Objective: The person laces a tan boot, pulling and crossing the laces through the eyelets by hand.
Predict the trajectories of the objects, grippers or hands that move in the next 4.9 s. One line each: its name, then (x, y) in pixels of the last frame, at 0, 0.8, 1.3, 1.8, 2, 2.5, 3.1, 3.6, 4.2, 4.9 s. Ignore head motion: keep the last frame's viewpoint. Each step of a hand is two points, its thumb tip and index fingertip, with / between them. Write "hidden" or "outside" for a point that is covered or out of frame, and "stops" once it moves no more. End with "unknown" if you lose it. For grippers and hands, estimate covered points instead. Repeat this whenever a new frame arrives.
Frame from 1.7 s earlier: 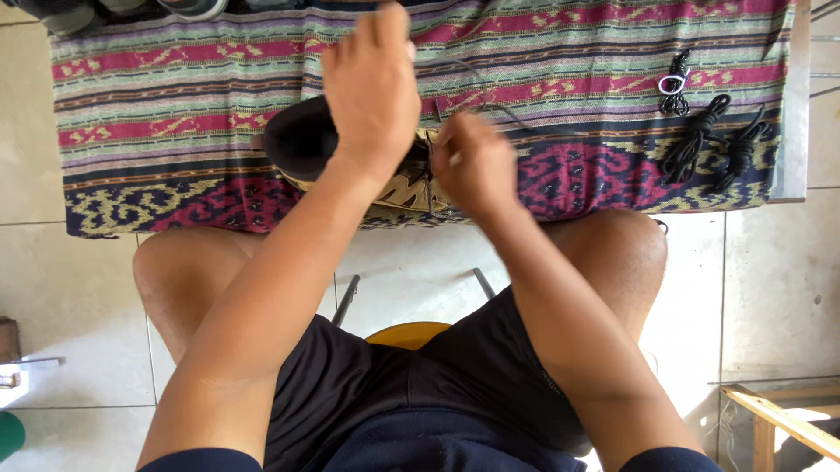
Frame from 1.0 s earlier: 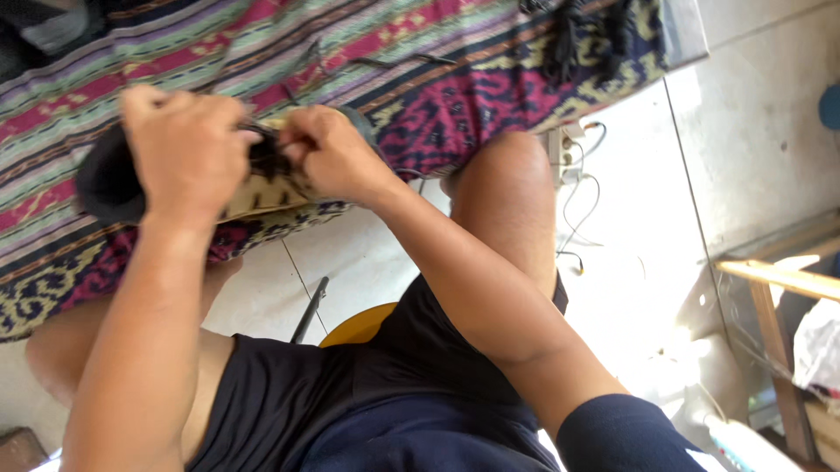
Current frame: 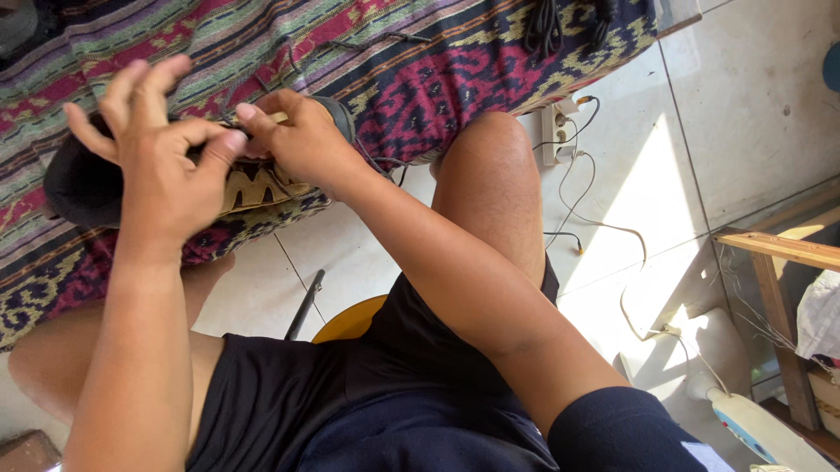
tan boot with black collar: (203, 164) (184, 164) (189, 164) (175, 164) (175, 163) (202, 165) (169, 194) (174, 192) (172, 189) (182, 188)
dark bootlace: (243, 135) (242, 160) (247, 159) (274, 135) (284, 134) (277, 127) (283, 130) (235, 132) (239, 128) (245, 129)
left hand: (247, 132)/(232, 149) (192, 119)/(221, 138) (235, 121)/(238, 135) (210, 108)/(210, 134) (214, 109)/(215, 135) (208, 112)/(214, 151) (143, 144)/(167, 190) (152, 146)/(173, 161) (156, 142)/(180, 153) (185, 147)/(205, 161)
right hand: (238, 108)/(247, 118) (260, 130)/(244, 114) (230, 95)/(238, 121) (234, 138)/(266, 143) (247, 143)/(270, 144) (251, 115)/(257, 114) (333, 73)/(330, 59) (237, 145)/(247, 138) (254, 151)/(254, 146) (251, 148)/(259, 142)

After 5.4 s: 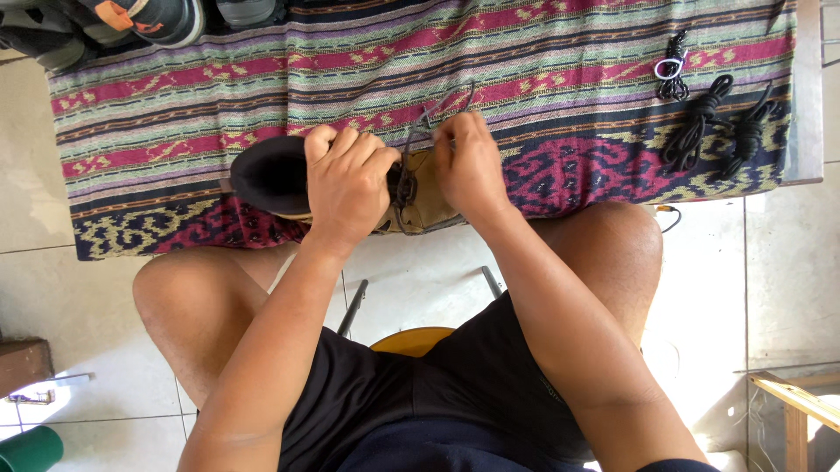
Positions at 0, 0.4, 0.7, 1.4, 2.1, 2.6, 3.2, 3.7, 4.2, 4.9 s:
dark bootlace: (417, 155) (422, 163) (431, 182) (425, 167) (415, 164) (430, 167) (438, 159) (428, 161) (423, 162) (430, 153)
left hand: (383, 151)/(391, 162) (385, 189)/(389, 184) (381, 190)/(382, 188) (381, 181)/(380, 194) (386, 191)/(384, 202) (391, 188)/(386, 199) stops
right hand: (446, 139)/(442, 139) (410, 174)/(406, 164) (449, 190)/(453, 190) (425, 154)/(428, 148) (418, 158)/(402, 148) (463, 118)/(469, 124) (467, 126)/(472, 124) (456, 148)/(448, 154) (401, 184)/(411, 182) (426, 162)/(431, 164)

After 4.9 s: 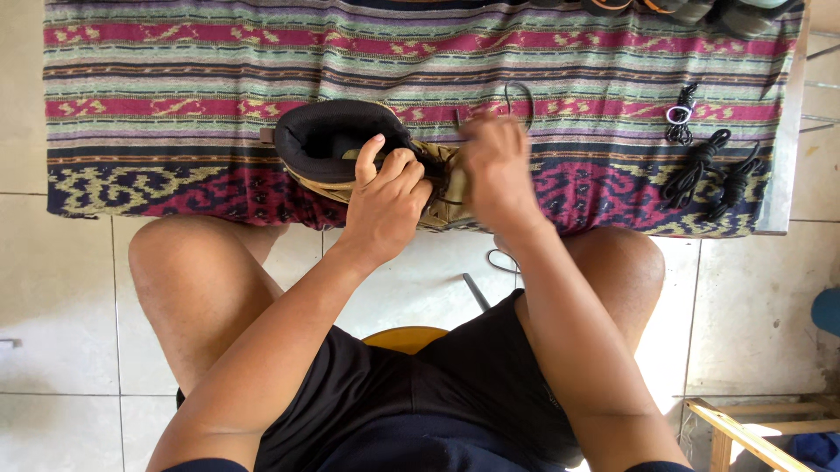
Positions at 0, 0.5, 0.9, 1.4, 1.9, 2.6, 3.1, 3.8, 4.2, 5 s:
tan boot with black collar: (390, 167) (392, 167) (394, 166) (387, 154) (393, 162) (402, 168) (393, 164) (399, 164) (407, 166) (393, 164)
dark bootlace: (466, 155) (481, 152) (481, 151) (476, 157) (471, 150) (472, 152) (474, 166) (484, 171) (486, 184) (476, 182)
left hand: (425, 180)/(416, 192) (441, 216)/(427, 192) (443, 164)/(436, 157) (413, 129)/(412, 148) (445, 169)/(450, 144) (469, 207)/(471, 186) (444, 174)/(455, 181) (464, 181)/(470, 156) (489, 160)/(482, 167) (465, 158)/(458, 156)
right hand: (460, 163)/(465, 166) (522, 138)/(522, 129) (444, 178)/(462, 176) (443, 191)/(463, 196) (447, 215)/(459, 216) (458, 171)/(463, 191) (464, 207)/(469, 212) (517, 152)/(511, 168) (493, 180)/(473, 146) (474, 179)/(471, 140)

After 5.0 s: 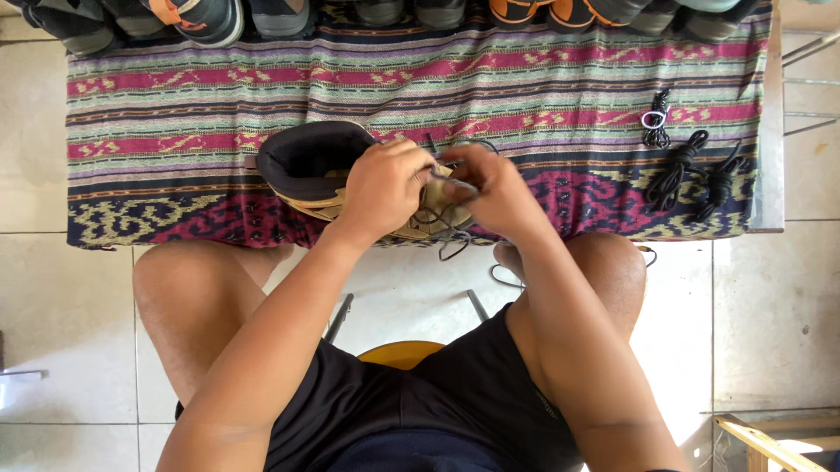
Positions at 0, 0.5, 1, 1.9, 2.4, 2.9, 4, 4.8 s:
dark bootlace: (449, 194) (449, 194) (463, 192) (470, 181) (461, 165) (470, 170) (464, 167) (469, 160)
left hand: (437, 172)/(431, 171) (405, 194)/(428, 173) (425, 230)/(414, 206) (432, 212)/(422, 210) (416, 205)/(419, 208) (437, 203)/(427, 204) (443, 209)/(440, 203) (464, 174)/(453, 174)
right hand: (445, 190)/(441, 155) (434, 214)/(437, 216) (524, 161)/(542, 100) (504, 149)/(501, 142) (418, 207)/(429, 181) (514, 156)/(518, 143) (476, 151)/(472, 161) (446, 189)/(446, 194)

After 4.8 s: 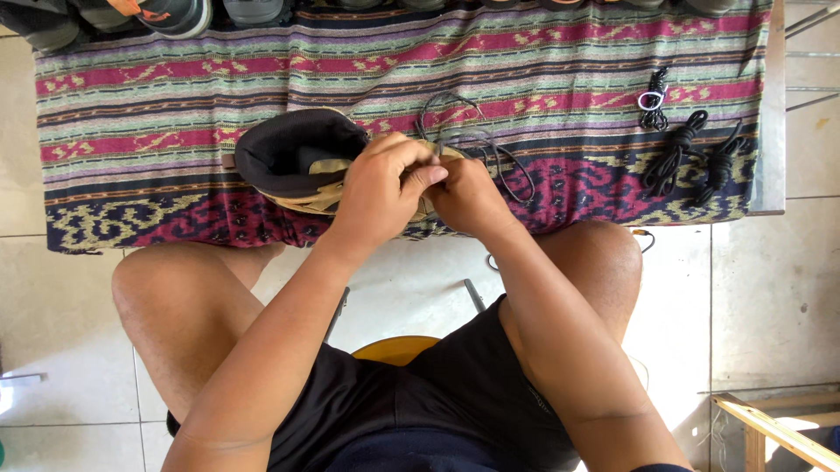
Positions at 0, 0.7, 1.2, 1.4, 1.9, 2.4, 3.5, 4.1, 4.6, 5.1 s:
dark bootlace: (453, 151) (459, 155) (455, 139) (456, 142) (451, 145) (453, 148) (438, 152) (441, 150) (429, 139) (438, 154)
left hand: (446, 168)/(435, 168) (437, 178)/(428, 177) (438, 137)/(429, 146) (431, 156)/(435, 156) (425, 161)/(420, 165) (424, 193)/(425, 172) (404, 200)/(412, 196) (403, 190)/(405, 193) (408, 185)/(403, 187) (411, 189)/(403, 188)
right hand: (431, 181)/(433, 186) (452, 128)/(454, 148) (408, 172)/(424, 188) (442, 155)/(440, 167) (443, 168)/(419, 164) (424, 160)/(425, 164) (443, 130)/(447, 147) (424, 199)/(435, 184) (414, 191)/(424, 161) (466, 185)/(473, 174)

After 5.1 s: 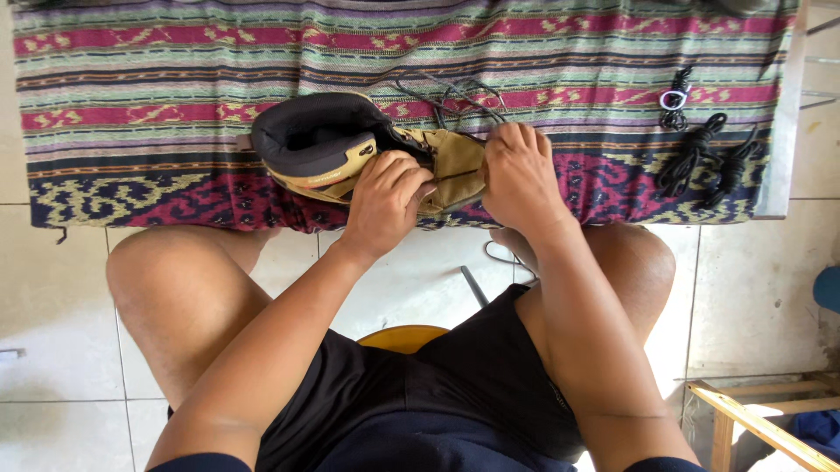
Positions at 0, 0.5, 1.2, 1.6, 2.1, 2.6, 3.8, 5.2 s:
tan boot with black collar: (370, 157) (370, 164) (370, 166) (369, 170) (370, 166) (358, 200) (344, 233) (344, 233)
dark bootlace: (459, 144) (464, 146) (465, 149) (467, 154) (465, 149) (449, 213) (404, 251) (407, 254)
left hand: (438, 182)/(428, 180) (431, 197)/(424, 197) (417, 194)/(417, 199) (422, 195)/(419, 203) (436, 196)/(418, 197) (430, 259)/(437, 237) (381, 292)/(388, 286) (383, 270)/(388, 263)
right hand: (487, 178)/(494, 167) (441, 198)/(439, 176) (443, 197)/(445, 190) (443, 201)/(445, 196) (456, 193)/(449, 186) (431, 244)/(422, 239) (424, 289)/(415, 266) (420, 277)/(412, 273)

